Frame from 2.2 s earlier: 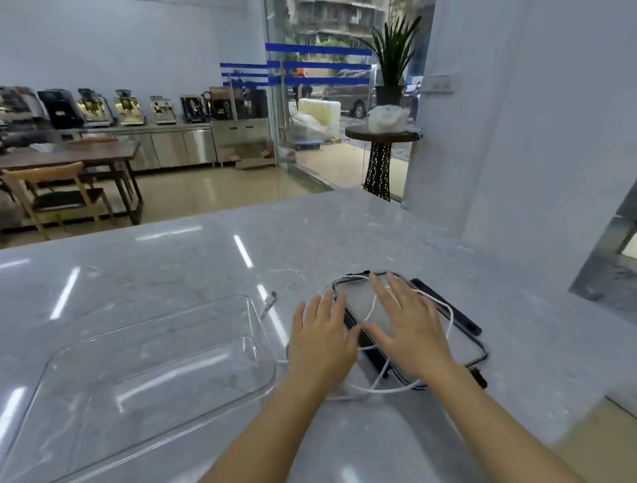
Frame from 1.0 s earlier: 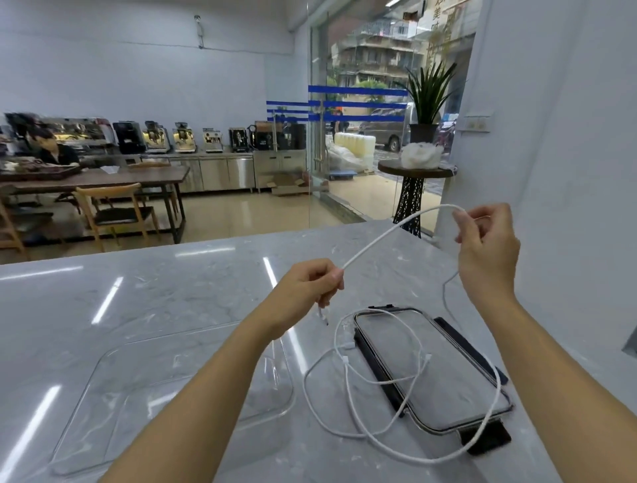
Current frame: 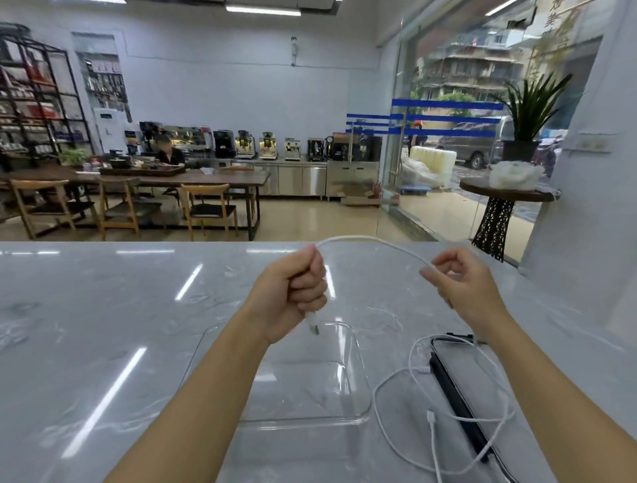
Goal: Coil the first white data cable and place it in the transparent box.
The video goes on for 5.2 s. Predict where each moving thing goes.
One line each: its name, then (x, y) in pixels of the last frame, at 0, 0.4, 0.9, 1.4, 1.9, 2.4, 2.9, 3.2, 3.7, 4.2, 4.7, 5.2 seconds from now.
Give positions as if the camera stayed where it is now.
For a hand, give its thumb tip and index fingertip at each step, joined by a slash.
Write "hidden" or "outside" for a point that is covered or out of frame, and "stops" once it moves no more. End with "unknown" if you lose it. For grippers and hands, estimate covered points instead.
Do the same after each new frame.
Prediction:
white data cable: (418, 259) (352, 252) (260, 296) (251, 294) (241, 281) (227, 236) (197, 295) (209, 310) (227, 299) (214, 270) (176, 247) (173, 251)
left hand: (315, 246)/(313, 271) (240, 232)/(251, 246) (259, 270)/(280, 291) (255, 281)/(266, 301) (234, 275)/(234, 294) (187, 259)/(189, 267) (194, 254)/(208, 265) (229, 268)/(242, 290) (238, 287)/(237, 315) (177, 251)/(183, 266) (127, 233)/(131, 240) (145, 225)/(155, 235)
right hand: (419, 268)/(433, 265) (386, 268)/(393, 277) (269, 300)/(273, 302) (255, 275)/(289, 278) (257, 276)/(257, 278) (317, 255)/(321, 244) (257, 321)/(255, 328) (228, 316)/(239, 309) (257, 265)/(266, 262) (288, 246)/(293, 247) (283, 262)/(291, 257) (290, 305)/(275, 301)

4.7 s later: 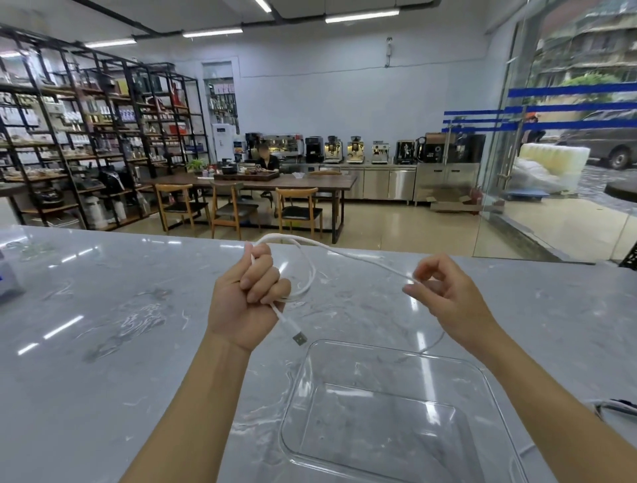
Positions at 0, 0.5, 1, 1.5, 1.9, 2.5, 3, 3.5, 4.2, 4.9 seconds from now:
white data cable: (304, 264) (297, 267) (328, 317) (365, 340) (349, 322) (345, 327) (347, 331) (354, 339) (334, 325) (371, 359)
left hand: (254, 243)/(260, 252) (269, 236)/(280, 248) (336, 276)/(352, 302) (356, 281)/(331, 319) (329, 284)/(302, 306) (323, 295)/(306, 314) (327, 303)/(314, 317) (342, 303)/(324, 319) (320, 283)/(302, 301) (345, 319)/(345, 336)
right hand: (403, 284)/(416, 280) (405, 332)/(391, 328) (341, 302)/(348, 305) (348, 295)/(346, 298) (379, 337)/(391, 346) (350, 309)/(357, 309) (361, 303)/(366, 306) (364, 346)/(355, 316) (386, 335)/(377, 340) (374, 328)/(370, 325)

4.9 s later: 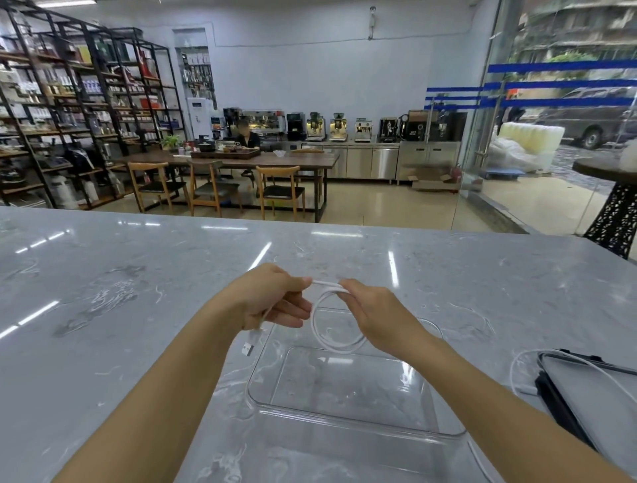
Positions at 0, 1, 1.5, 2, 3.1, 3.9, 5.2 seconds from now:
white data cable: (335, 319) (325, 303) (315, 302) (322, 336) (315, 305) (335, 324) (345, 329)
left hand: (310, 282)/(311, 298) (305, 286)/(305, 279) (319, 300)/(310, 275) (282, 294)/(285, 296) (297, 276)/(307, 280) (330, 285)/(336, 301) (339, 307)/(344, 317)
right hand: (338, 290)/(335, 289) (330, 292)/(325, 283) (325, 303)/(318, 290) (345, 301)/(336, 311) (324, 298)/(336, 267) (347, 302)/(337, 287) (349, 295)/(346, 289)

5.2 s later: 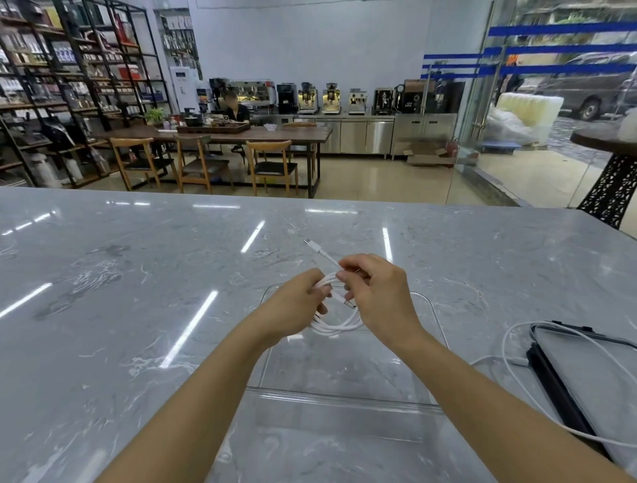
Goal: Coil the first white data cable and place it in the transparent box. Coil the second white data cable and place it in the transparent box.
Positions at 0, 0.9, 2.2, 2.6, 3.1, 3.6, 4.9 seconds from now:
white data cable: (335, 306) (329, 319) (319, 331) (309, 358) (305, 358) (323, 361) (323, 361)
white data cable: (513, 359) (513, 359) (513, 359) (513, 359) (513, 359) (513, 359) outside
left hand: (329, 283)/(334, 294) (327, 267)/(332, 310) (292, 316)/(295, 315) (289, 326)/(296, 319) (311, 331)/(305, 317) (430, 262)/(415, 245) (627, 267)/outside
right hand: (340, 271)/(336, 265) (321, 289)/(331, 286) (315, 307)/(322, 307) (316, 330)/(315, 326) (316, 338)/(310, 328) (433, 289)/(430, 253) (619, 279)/(599, 261)

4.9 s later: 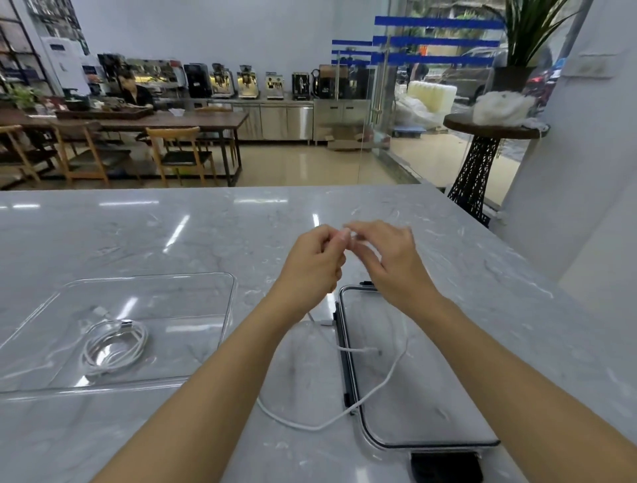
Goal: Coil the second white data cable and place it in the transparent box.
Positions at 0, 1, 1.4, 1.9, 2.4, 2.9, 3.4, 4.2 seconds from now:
white data cable: (373, 368) (297, 206) (218, 291) (164, 265) (143, 253) (107, 213) (34, 201) (39, 268)
left hand: (347, 228)/(353, 251) (133, 170)/(142, 180) (129, 206)/(154, 219) (150, 272)/(150, 286) (115, 232)/(98, 266) outside outside (11, 227)/(25, 242)
right hand: (350, 239)/(345, 226) (322, 235)/(337, 228) (235, 284)/(244, 284) (168, 231)/(183, 239) (160, 237)/(148, 245) (199, 263)/(207, 257) (206, 211)/(204, 213) (141, 311)/(131, 312)

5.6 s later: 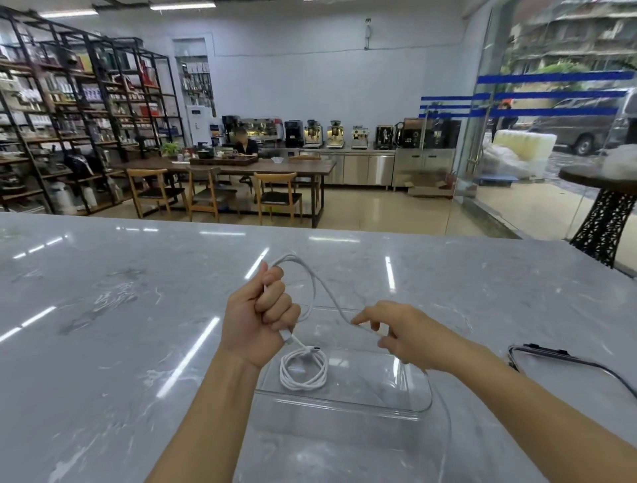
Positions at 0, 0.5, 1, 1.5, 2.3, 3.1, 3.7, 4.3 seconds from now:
white data cable: (312, 282) (302, 315) (345, 337) (345, 346) (376, 306) (401, 303) (399, 290) (403, 306)
left hand: (267, 262)/(272, 282) (296, 277)/(308, 303) (339, 311)/(347, 342) (332, 311)/(306, 338) (363, 266)/(365, 296) (398, 264)/(404, 281) (377, 260)/(391, 268) (385, 272)/(398, 283)
right hand: (376, 335)/(347, 318) (334, 358)/(327, 358) (348, 320)/(353, 315) (347, 335)/(333, 311) (386, 281)/(385, 296) (402, 307)/(396, 284) (438, 284)/(432, 278) (402, 302)/(407, 274)

